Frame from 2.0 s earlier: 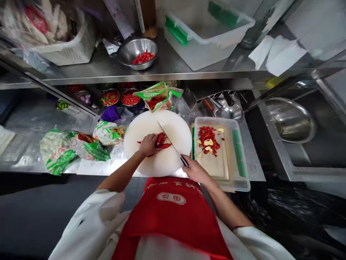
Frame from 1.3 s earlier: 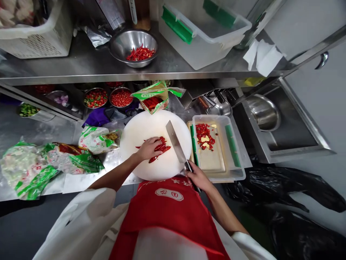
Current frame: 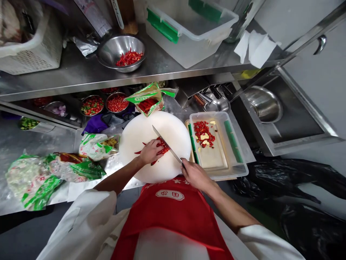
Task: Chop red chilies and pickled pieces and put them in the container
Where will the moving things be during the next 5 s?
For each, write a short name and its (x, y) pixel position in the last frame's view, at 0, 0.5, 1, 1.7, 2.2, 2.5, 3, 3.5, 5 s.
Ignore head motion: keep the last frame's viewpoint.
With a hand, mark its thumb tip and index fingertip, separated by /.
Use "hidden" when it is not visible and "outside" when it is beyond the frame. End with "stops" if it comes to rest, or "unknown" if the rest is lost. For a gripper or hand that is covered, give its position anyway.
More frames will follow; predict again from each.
steel cleaver with black handle: (168, 147) (171, 149) (162, 140) (159, 143) (165, 150) (155, 143) (166, 155) (156, 143) (155, 150)
left hand: (162, 154)/(163, 149) (163, 153)/(164, 149) (163, 155)/(164, 149) (161, 155)/(161, 150) (159, 155)/(159, 152) (160, 153)/(160, 151) (158, 156)/(157, 153) (157, 158)/(156, 154) (152, 160)/(154, 158)
right hand: (182, 167)/(180, 165) (188, 169)/(186, 167) (173, 157)/(173, 156) (173, 161)/(174, 161) (185, 172)/(184, 171) (171, 160)/(171, 159) (185, 176)/(184, 174) (170, 161)/(171, 159) (169, 169)/(170, 168)

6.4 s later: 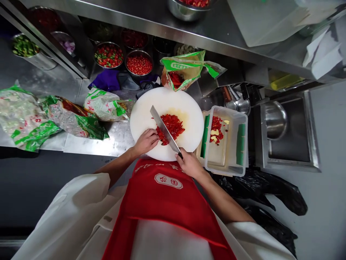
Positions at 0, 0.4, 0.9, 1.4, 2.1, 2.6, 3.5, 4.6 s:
steel cleaver with black handle: (167, 132) (163, 138) (164, 142) (189, 139) (181, 140) (222, 141) (225, 150) (188, 149)
bunch of red chilies: (170, 128) (169, 127) (169, 127) (166, 128) (171, 130) (216, 128) (165, 132) (192, 131)
left hand: (158, 140)/(160, 140) (159, 139)/(159, 140) (153, 139)/(153, 140) (157, 135)/(157, 127) (184, 124)/(185, 117) (228, 123)/(230, 117) (175, 125)/(176, 122) (198, 139)/(198, 128)
right hand: (176, 155)/(177, 153) (176, 161)/(176, 159) (176, 164)/(176, 163) (188, 160)/(189, 163) (176, 153)/(176, 155) (216, 158)/(212, 159) (221, 171)/(219, 173) (186, 170)/(186, 169)

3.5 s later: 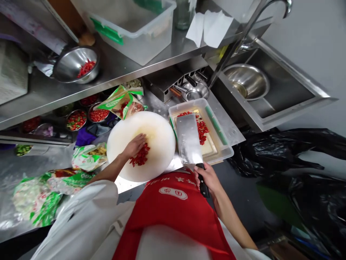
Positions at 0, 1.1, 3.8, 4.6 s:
steel cleaver with black handle: (190, 144) (162, 159) (195, 141) (165, 151)
bunch of red chilies: (141, 154) (159, 141) (194, 132) (194, 132)
left hand: (145, 144)/(148, 140) (163, 147)/(159, 138) (132, 112)/(127, 111) (137, 155)/(135, 145)
right hand: (193, 167)/(197, 168) (165, 181)/(169, 180) (194, 163)/(197, 166) (171, 173)/(174, 173)

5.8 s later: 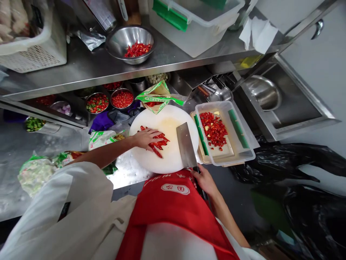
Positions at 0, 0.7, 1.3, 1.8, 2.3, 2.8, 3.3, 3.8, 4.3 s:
steel cleaver with black handle: (187, 149) (186, 138) (184, 136) (182, 137) (180, 138) (174, 137) (169, 132) (167, 135) (171, 141)
handful of red chilies: (157, 141) (163, 136) (165, 137) (164, 137) (164, 137) (165, 137) stops
left hand: (154, 150)/(164, 140) (161, 149)/(159, 133) (168, 140)/(168, 135) (168, 140)/(169, 137) (168, 139)/(169, 136) (167, 140)/(167, 136) (167, 142)/(167, 137) (166, 142)/(166, 140) (165, 148)/(166, 144)
right hand: (191, 170)/(192, 171) (200, 155)/(195, 152) (198, 154)/(193, 151) (195, 156)/(190, 150) (191, 155)/(189, 153) (189, 155)/(187, 153) (180, 149)/(178, 146) (180, 152)/(179, 151) (183, 162)/(181, 158)

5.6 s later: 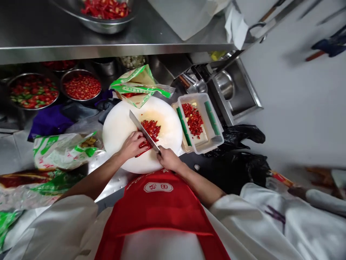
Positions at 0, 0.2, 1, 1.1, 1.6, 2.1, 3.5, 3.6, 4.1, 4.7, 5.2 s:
steel cleaver with black handle: (146, 134) (146, 128) (151, 144) (150, 144) (143, 133) (148, 142) (150, 151) (138, 139) (147, 152) (142, 144) (138, 150)
left hand: (149, 146)/(148, 142) (149, 146)/(148, 142) (143, 144)/(143, 143) (142, 144)/(143, 143) (143, 146)/(143, 143) (144, 151)/(141, 145) (140, 150)/(141, 148) (140, 149)/(140, 148) (137, 154)/(138, 153) (136, 157)/(137, 155) (139, 160)/(140, 159)
right hand: (161, 155)/(160, 153) (157, 149)/(156, 147) (165, 167)/(163, 165) (166, 169)/(165, 167) (154, 155)/(152, 152) (163, 165)/(160, 160) (162, 171)/(161, 170) (153, 161)/(152, 158) (164, 175)/(162, 172) (156, 166)/(155, 162) (156, 170)/(155, 166)

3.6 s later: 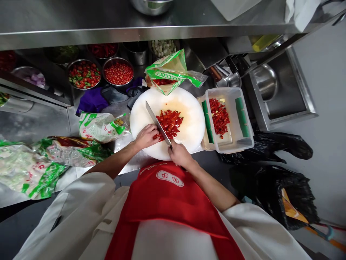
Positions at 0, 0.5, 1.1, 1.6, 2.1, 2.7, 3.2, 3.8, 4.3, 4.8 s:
steel cleaver with black handle: (159, 126) (167, 139) (162, 130) (158, 136) (159, 144) (155, 142) (196, 134) (185, 143) (194, 143) (237, 137)
handful of red chilies: (169, 123) (168, 124) (168, 124) (167, 126) (167, 126) (167, 126) (168, 125) (180, 117) (195, 114) (249, 109)
left hand: (160, 136)/(159, 135) (157, 140)/(157, 139) (156, 142)/(156, 141) (158, 145)/(159, 145) (156, 147)/(157, 147) (153, 150)/(155, 149) (157, 124)/(154, 120) (178, 130)/(168, 120) (182, 126)/(176, 119) (247, 119)/(249, 106)
right hand: (171, 149)/(170, 146) (181, 163)/(179, 160) (174, 153)/(173, 150) (173, 158)/(172, 154) (176, 165)/(175, 162) (172, 164)/(170, 162) (201, 154)/(203, 156) (191, 157)/(190, 156) (204, 158)/(199, 156) (241, 155)/(240, 156)

